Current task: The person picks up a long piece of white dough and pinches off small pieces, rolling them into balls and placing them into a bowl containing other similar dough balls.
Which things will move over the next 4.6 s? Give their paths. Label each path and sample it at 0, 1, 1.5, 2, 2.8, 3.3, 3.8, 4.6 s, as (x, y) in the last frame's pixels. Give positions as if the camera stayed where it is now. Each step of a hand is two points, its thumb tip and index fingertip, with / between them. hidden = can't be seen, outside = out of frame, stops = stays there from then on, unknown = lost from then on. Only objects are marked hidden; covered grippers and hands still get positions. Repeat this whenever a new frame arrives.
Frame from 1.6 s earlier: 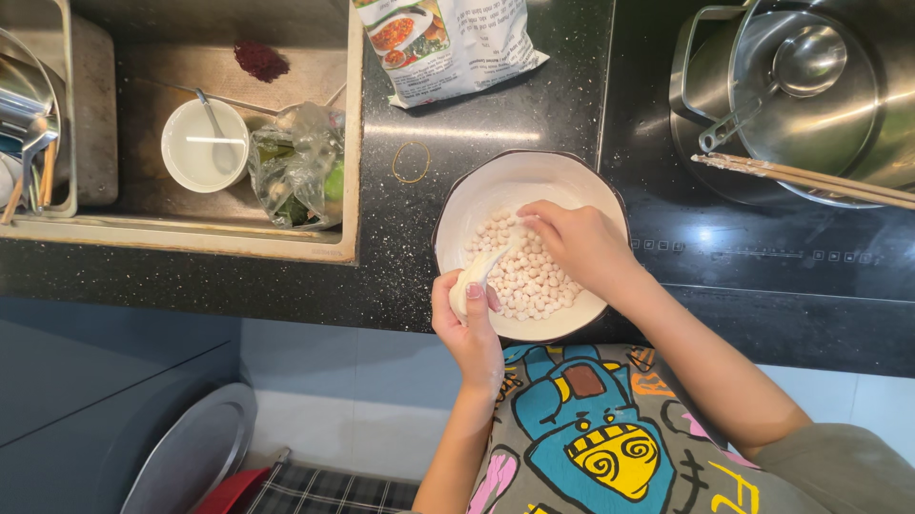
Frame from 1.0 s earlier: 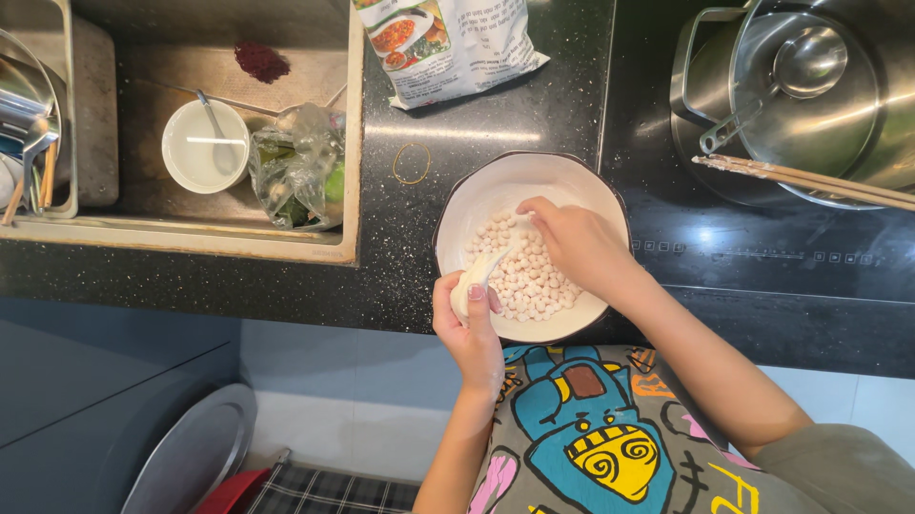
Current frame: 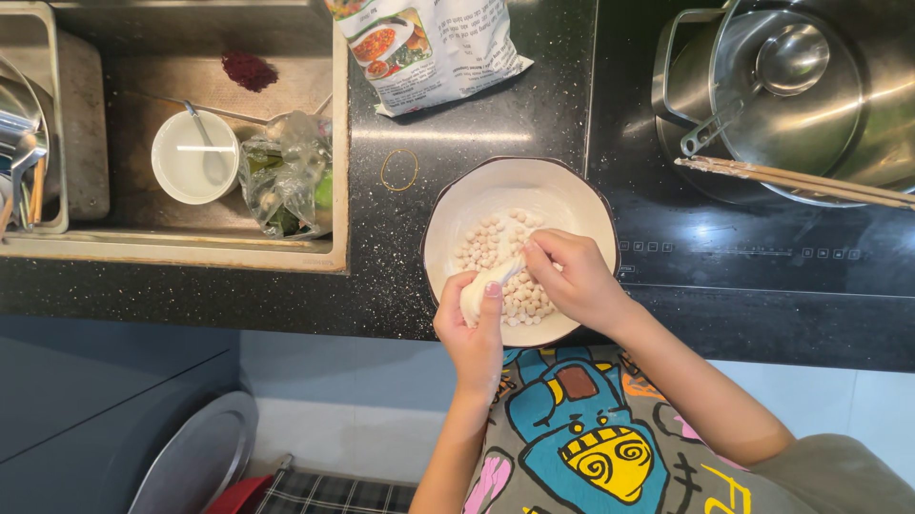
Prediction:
long piece of white dough: (482, 288) (489, 285) (443, 277) (447, 276) (454, 276) (462, 273) (463, 272) (472, 275)
left hand: (493, 285)/(487, 282) (501, 283)/(490, 281) (445, 275)/(448, 275) (452, 273)/(452, 275) (461, 274)/(458, 273) (472, 272)/(463, 272) (474, 271)/(466, 271) (482, 271)/(470, 272)
right hand: (525, 250)/(532, 262) (552, 234)/(549, 244) (559, 226)/(552, 208) (550, 229)/(540, 223) (528, 245)/(536, 219) (534, 223)/(508, 201) (505, 257)/(485, 216) (491, 291)/(495, 276)

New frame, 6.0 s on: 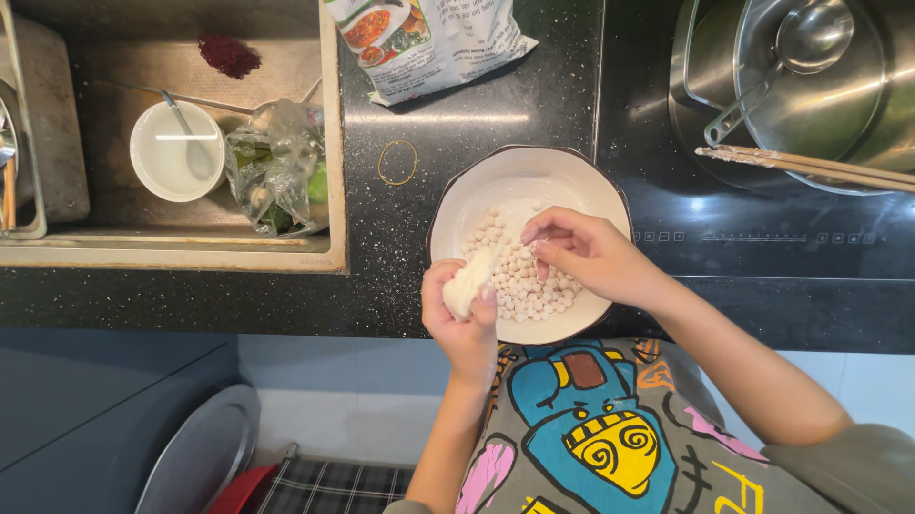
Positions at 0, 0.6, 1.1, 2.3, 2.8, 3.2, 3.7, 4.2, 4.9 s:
long piece of white dough: (466, 284) (479, 293) (498, 297) (497, 299) (500, 306) (498, 306) (483, 299) stops
left hand: (489, 288)/(465, 273) (500, 292)/(487, 239) (542, 270)/(528, 257) (517, 274)/(521, 247) (535, 284)/(527, 269) (522, 284)/(519, 275) (522, 279)/(502, 274) (507, 274)/(508, 272) (517, 279)/(512, 278)
right hand: (541, 251)/(527, 242) (552, 262)/(544, 237) (554, 261)/(551, 241) (555, 261)/(553, 244) (549, 275)/(548, 254) (552, 261)/(542, 263) (548, 269)/(540, 255) (558, 254)/(547, 240) (556, 259)/(561, 246)

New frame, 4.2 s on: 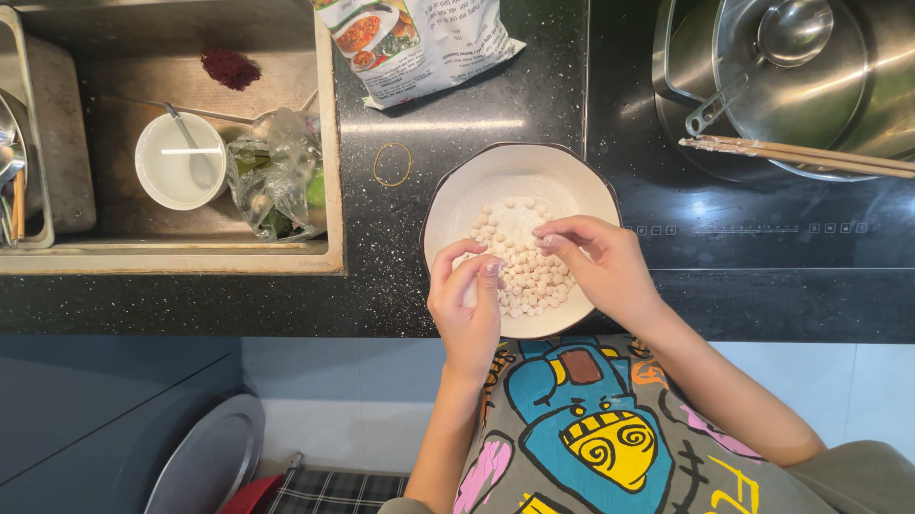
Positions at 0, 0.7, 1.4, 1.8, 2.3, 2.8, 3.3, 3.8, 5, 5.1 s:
long piece of white dough: (469, 286) (470, 288) (484, 289) (519, 307) (589, 277) (517, 344) (519, 332) (503, 306) (460, 277) (460, 277)
left hand: (497, 263)/(499, 262) (506, 268)/(502, 267) (410, 281)/(464, 230) (419, 327)/(454, 243) (439, 415)/(393, 302) (530, 346)/(516, 324) (550, 348)/(515, 291) (518, 309)/(506, 299) (481, 275)/(474, 268) (480, 274)/(473, 267)
right hand: (548, 244)/(537, 231) (545, 248)/(550, 235) (528, 311)/(523, 263) (547, 316)/(545, 291) (619, 295)/(615, 271) (591, 310)/(568, 304) (554, 315)/(559, 307) (561, 297)/(557, 296) (552, 274)/(567, 271) (559, 264)/(556, 250)

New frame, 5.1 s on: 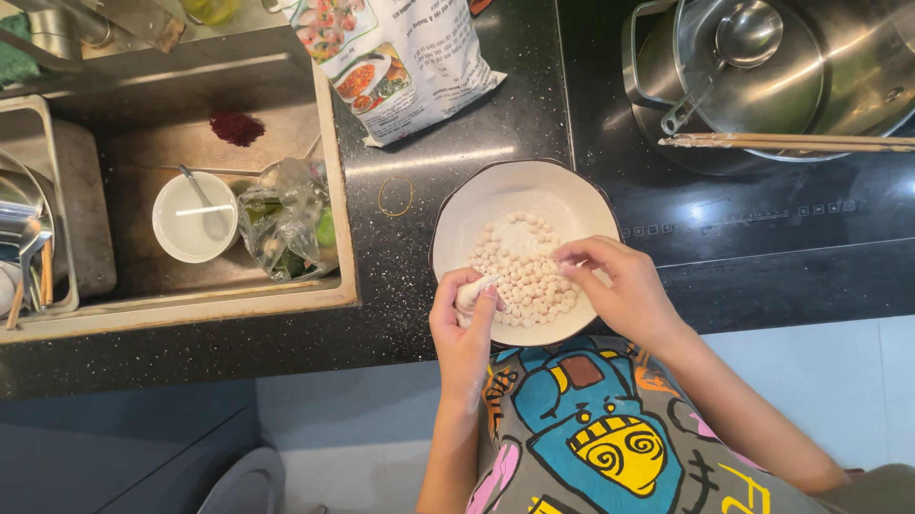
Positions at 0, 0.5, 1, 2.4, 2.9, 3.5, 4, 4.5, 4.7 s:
long piece of white dough: (473, 293) (474, 287) (500, 300) (510, 300) (495, 293) (476, 296) stops
left hand: (492, 288)/(484, 282) (494, 283)/(486, 277) (520, 296)/(520, 297) (531, 301)/(520, 288) (516, 285)/(504, 285) (450, 284)/(470, 279) (423, 300)/(465, 276) (435, 301)/(468, 275) (435, 298)/(467, 272)
right hand: (565, 271)/(561, 258) (549, 270)/(568, 262) (539, 290)/(531, 273) (548, 292)/(554, 279) (550, 280)/(544, 266) (568, 263)/(562, 257) (547, 278)/(553, 276) (536, 264)/(533, 227) (545, 252)/(542, 213)

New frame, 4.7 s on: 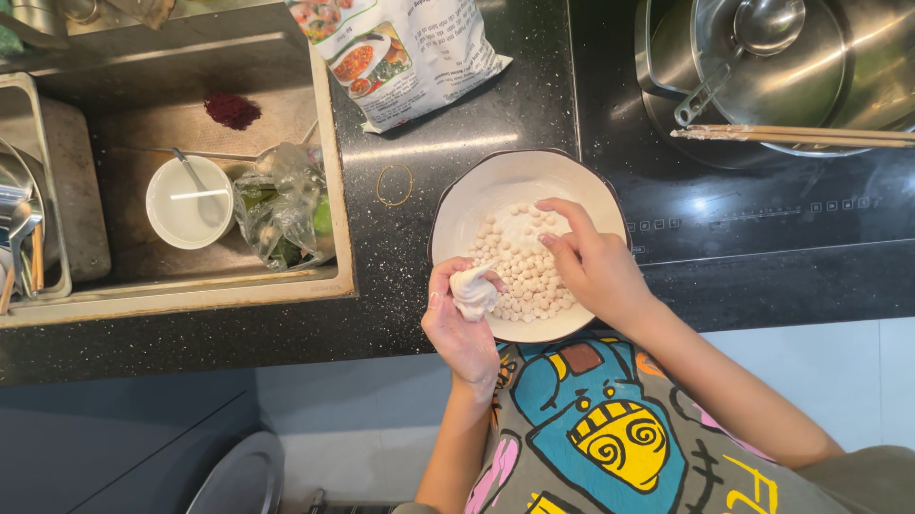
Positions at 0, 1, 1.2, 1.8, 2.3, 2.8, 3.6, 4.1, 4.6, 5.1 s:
long piece of white dough: (473, 291) (515, 290) (502, 290) (494, 293) (483, 292) stops
left hand: (435, 293)/(468, 266) (526, 291)/(521, 280) (516, 288)/(512, 280) (507, 292)/(502, 284) (490, 293)/(486, 281) (486, 293)/(483, 279) (492, 294)/(490, 281) (491, 285)/(490, 273) (498, 292)/(476, 271) (500, 304)/(476, 273)
right hand: (549, 246)/(547, 206) (550, 255)/(560, 265) (553, 274)/(546, 265) (569, 251)/(554, 245) (564, 250)/(558, 241) (556, 243)/(550, 237) (559, 246)/(546, 244) (549, 247)/(550, 251) (537, 266)/(553, 257) (546, 248)/(544, 235)

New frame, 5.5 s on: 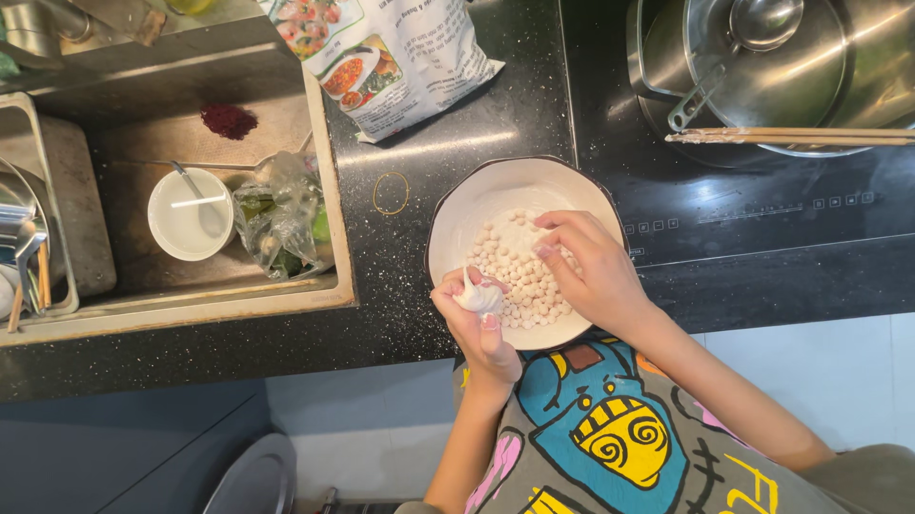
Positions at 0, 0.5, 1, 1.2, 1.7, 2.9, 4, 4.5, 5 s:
long piece of white dough: (479, 297) (480, 294) (506, 302) (505, 298) (498, 297) (489, 299) (495, 303) (513, 297) (515, 292)
left hand: (491, 310)/(470, 281) (478, 330)/(464, 278) (499, 318)/(501, 280) (521, 314)/(500, 282) (521, 305)/(491, 283) (510, 304)/(485, 284) (480, 310)/(494, 282) (499, 292)/(510, 284) (506, 293)/(512, 284)
right hand: (542, 253)/(548, 248) (536, 266)/(529, 224) (521, 298)/(514, 277) (534, 283)/(523, 274) (552, 266)/(545, 257) (558, 248)/(556, 249) (536, 273)/(521, 255) (530, 273)/(544, 290) (549, 274)/(534, 255)

